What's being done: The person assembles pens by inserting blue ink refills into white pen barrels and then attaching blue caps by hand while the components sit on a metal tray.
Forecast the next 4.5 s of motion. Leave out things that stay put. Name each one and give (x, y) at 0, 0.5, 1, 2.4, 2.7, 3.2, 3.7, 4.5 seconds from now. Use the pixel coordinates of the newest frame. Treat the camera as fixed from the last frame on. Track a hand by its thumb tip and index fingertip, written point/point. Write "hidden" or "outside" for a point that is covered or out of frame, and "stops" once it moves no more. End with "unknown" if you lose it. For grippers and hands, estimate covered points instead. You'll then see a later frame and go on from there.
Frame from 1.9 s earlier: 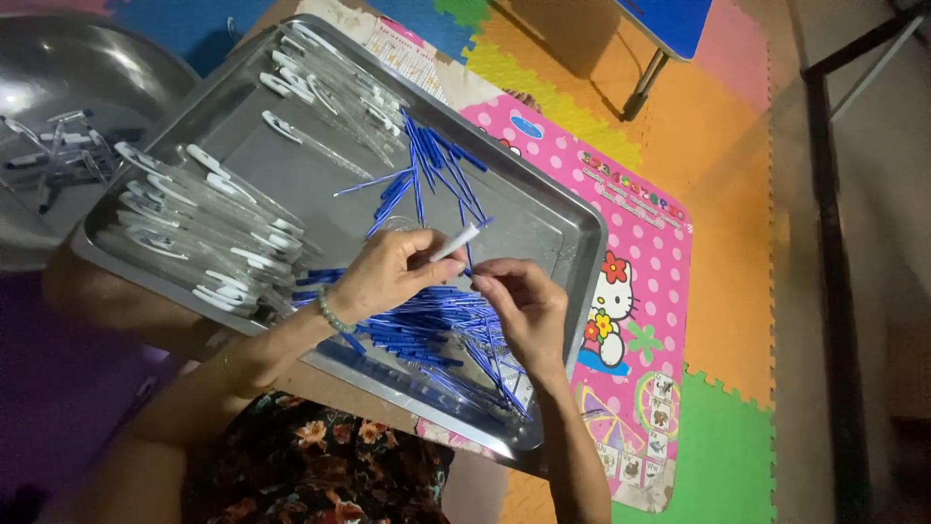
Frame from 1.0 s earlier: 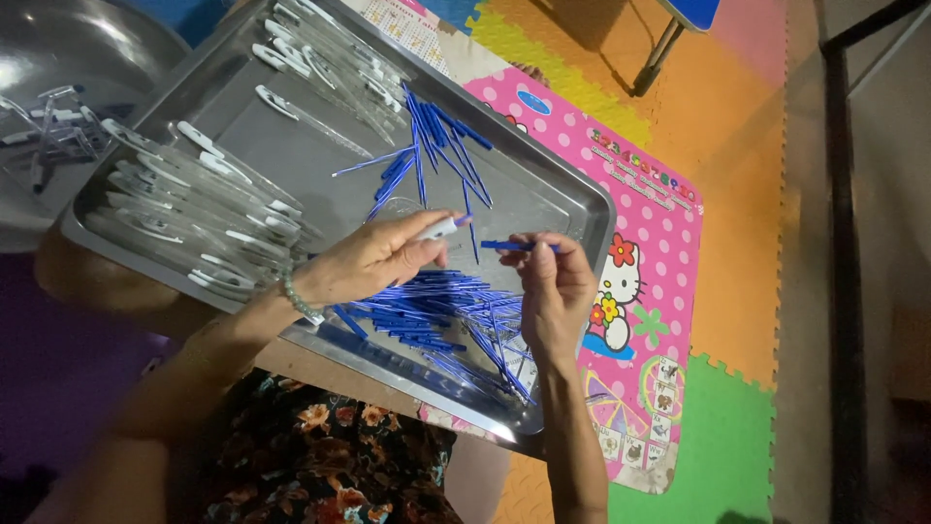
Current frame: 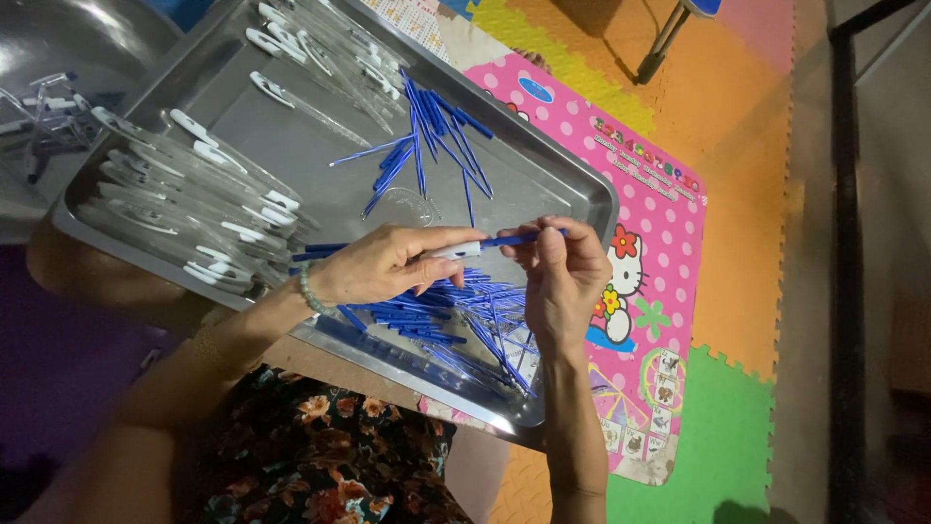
clear pen barrel with white clip: (436, 255) (431, 251) (430, 253) (452, 252) (344, 142) hidden hidden hidden
blue ink refill: (468, 201) (468, 201) (468, 201) (468, 201) (468, 201) (468, 201) (474, 179) (530, 168)
left hand: (450, 265)/(483, 234) (446, 264)/(479, 236) (444, 263)/(477, 235) (468, 262)/(491, 250) (354, 182)/(382, 175) unknown
right hand: (552, 229)/(546, 221) (537, 233)/(536, 223) (533, 237)/(533, 213) (496, 260)/(497, 229) (555, 250)/(591, 201) (528, 261)/(525, 251) (490, 227)/(491, 210) (512, 230)/(513, 214)

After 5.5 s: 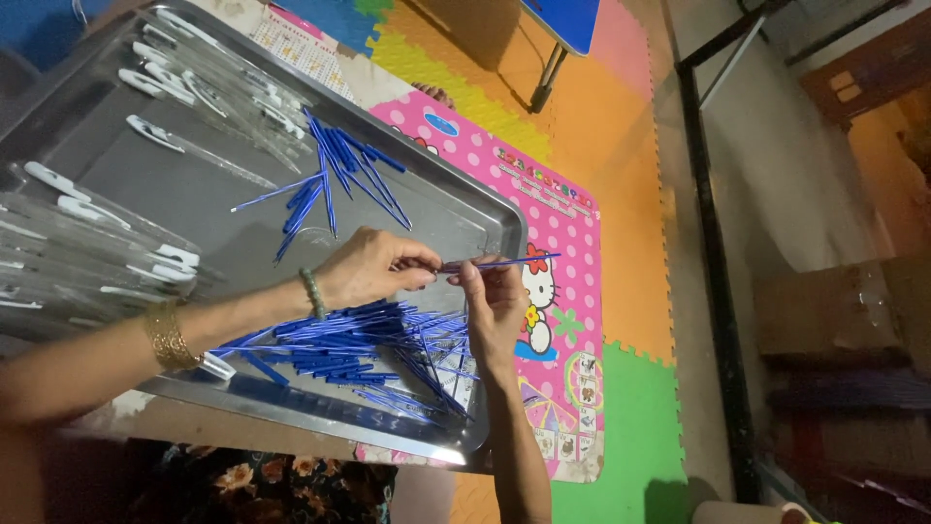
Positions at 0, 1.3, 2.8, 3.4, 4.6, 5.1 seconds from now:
blue ink refill: (498, 263) (448, 270) (206, 148) (350, 165) (370, 199) hidden
clear pen barrel with white clip: (198, 151) (198, 151) (362, 254) (376, 261) (392, 252) (308, 203)
left hand: (424, 279)/(438, 268) (411, 281)/(424, 270) (306, 205)/(311, 183) (354, 229)/(365, 209) (389, 233)/(409, 201) (309, 195)/(328, 147)
right hand: (467, 265)/(472, 263) (409, 285)/(420, 275) (388, 288)/(386, 277) (392, 293)/(393, 284) (387, 293)/(387, 284) (332, 229)/(333, 208)

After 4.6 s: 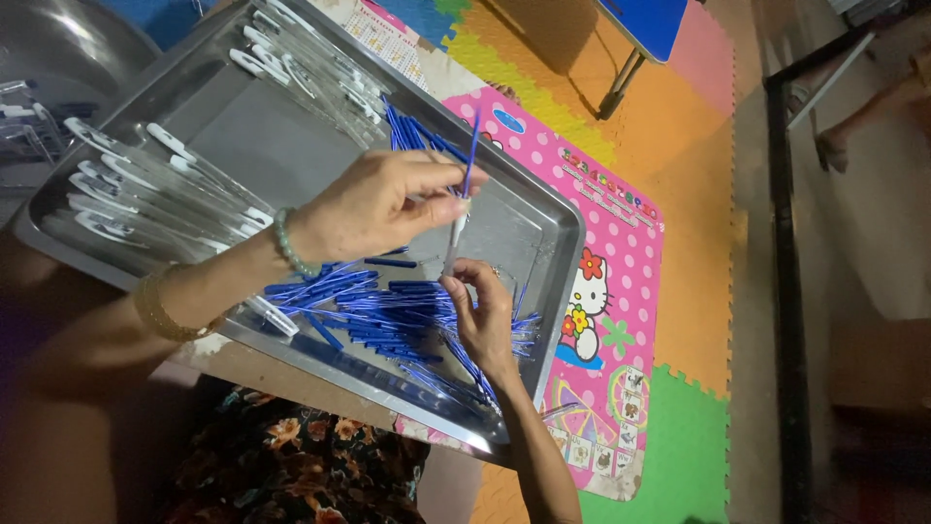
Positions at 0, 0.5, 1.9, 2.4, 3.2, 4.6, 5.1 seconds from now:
clear pen barrel with white clip: (455, 237) (386, 176) (413, 232) (437, 253) (451, 274) (453, 281) (456, 273)
blue pen cap: hidden hidden (458, 233) (482, 269) (515, 261) (510, 264) (495, 260)
left hand: (461, 214)/(483, 185) (390, 169)/(413, 123) (421, 239)/(431, 212) (457, 261)/(460, 254) (461, 286)/(485, 254) (464, 287)/(491, 267) (471, 279)/(491, 263)
right hand: (446, 277)/(447, 269) (400, 209)/(403, 190) (469, 255)/(467, 235) (481, 283)/(492, 255) (534, 261)/(530, 243) (513, 263)/(516, 248) (496, 274)/(494, 250)

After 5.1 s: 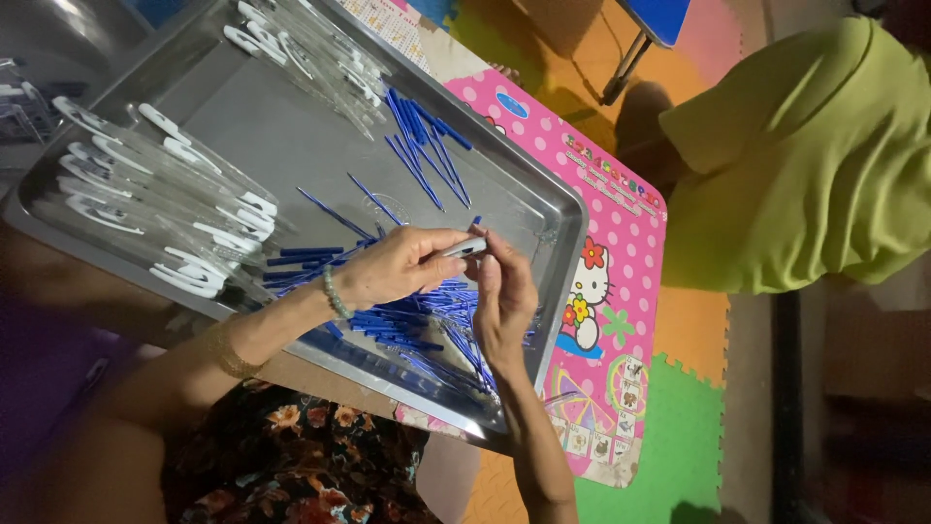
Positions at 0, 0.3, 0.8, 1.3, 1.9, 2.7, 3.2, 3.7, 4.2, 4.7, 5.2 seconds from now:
blue ink refill: (415, 173) (415, 173) (415, 173) (415, 173) (415, 173) (415, 173) (422, 185) (448, 204) (498, 227) (521, 250) (494, 208)
left hand: (461, 263)/(482, 247) (454, 253)/(477, 257) (452, 256)/(469, 276) (463, 253)/(484, 267) (465, 255)/(487, 261) (62, 43)/(44, 59) unknown
right hand: (487, 257)/(485, 233) (510, 244)/(494, 227) (499, 243)/(488, 243) (492, 247)/(486, 244) (504, 250)/(489, 241) (468, 236)/(472, 219) (436, 204)/(443, 192) (466, 231)/(463, 224) (487, 263)/(486, 254) (495, 287)/(496, 280) (522, 267)/(519, 253)

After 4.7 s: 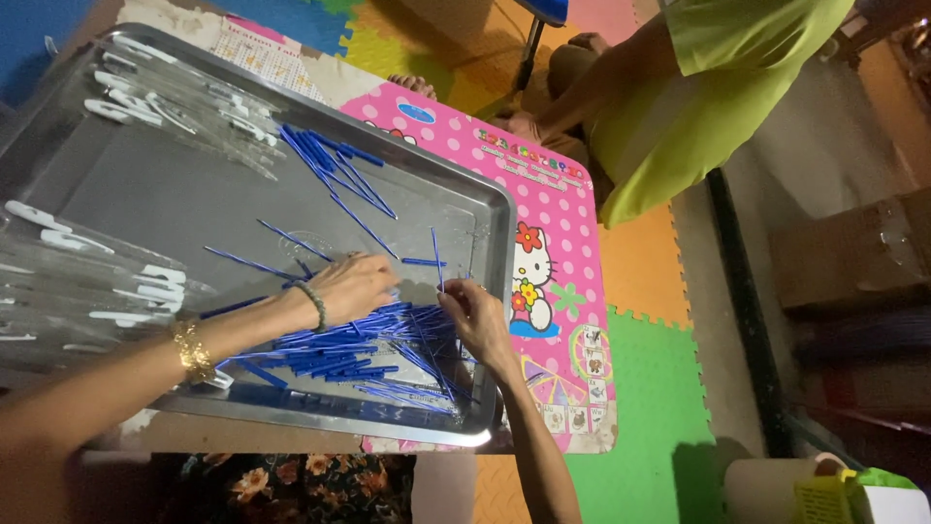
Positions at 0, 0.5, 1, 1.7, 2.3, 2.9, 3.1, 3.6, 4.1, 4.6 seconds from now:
blue ink refill: (438, 265) (385, 239) (376, 235) (385, 229) (390, 235) (375, 225) (354, 219) (341, 229) (334, 230) (362, 236)
left hand: (393, 300)/(399, 286) (395, 248)/(400, 246) (387, 242)/(396, 233) (397, 239)/(407, 232) (402, 243)/(410, 238) (392, 231)/(399, 221) (385, 225)/(393, 214) (383, 225)/(393, 210) (385, 229)/(395, 216) (393, 245)/(402, 238)
right hand: (441, 299)/(442, 292) (465, 272)/(459, 259) (471, 260)/(471, 254) (459, 267)/(466, 258) (457, 260)/(463, 254) (408, 282)/(408, 274) (412, 290)/(409, 276) (405, 292)/(412, 279) (404, 292)/(412, 277) (401, 267)/(418, 254)

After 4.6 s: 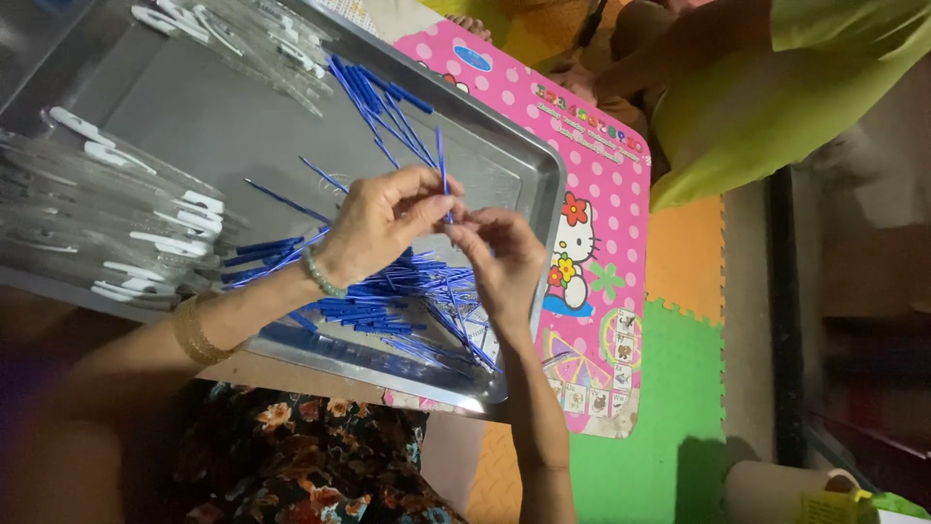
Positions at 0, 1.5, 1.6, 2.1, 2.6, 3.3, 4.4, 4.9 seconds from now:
blue ink refill: (444, 182) (144, 70) (118, 63) (195, 71) (361, 151) hidden hidden hidden
clear pen barrel with white clip: hidden (272, 74) (275, 87) (346, 201) (376, 215) (356, 214) (381, 255) (391, 262)
blue pen cap: (465, 224) (465, 224) (465, 224) (465, 224) (465, 224) (448, 219) (431, 259) (482, 231)
left hand: (451, 199)/(461, 192) (172, 97)/(183, 67) (145, 77)/(160, 51) (221, 94)/(235, 68) (356, 192)/(371, 164) (371, 236)/(380, 201) (403, 262)/(414, 254) (409, 266)/(431, 235)
right hand: (451, 224)/(471, 212) (296, 111)/(301, 92) (312, 122)/(317, 115) (372, 231)/(370, 222) (380, 255)/(376, 250) (439, 235)/(433, 217) (406, 284)/(415, 252) (473, 232)/(479, 226)

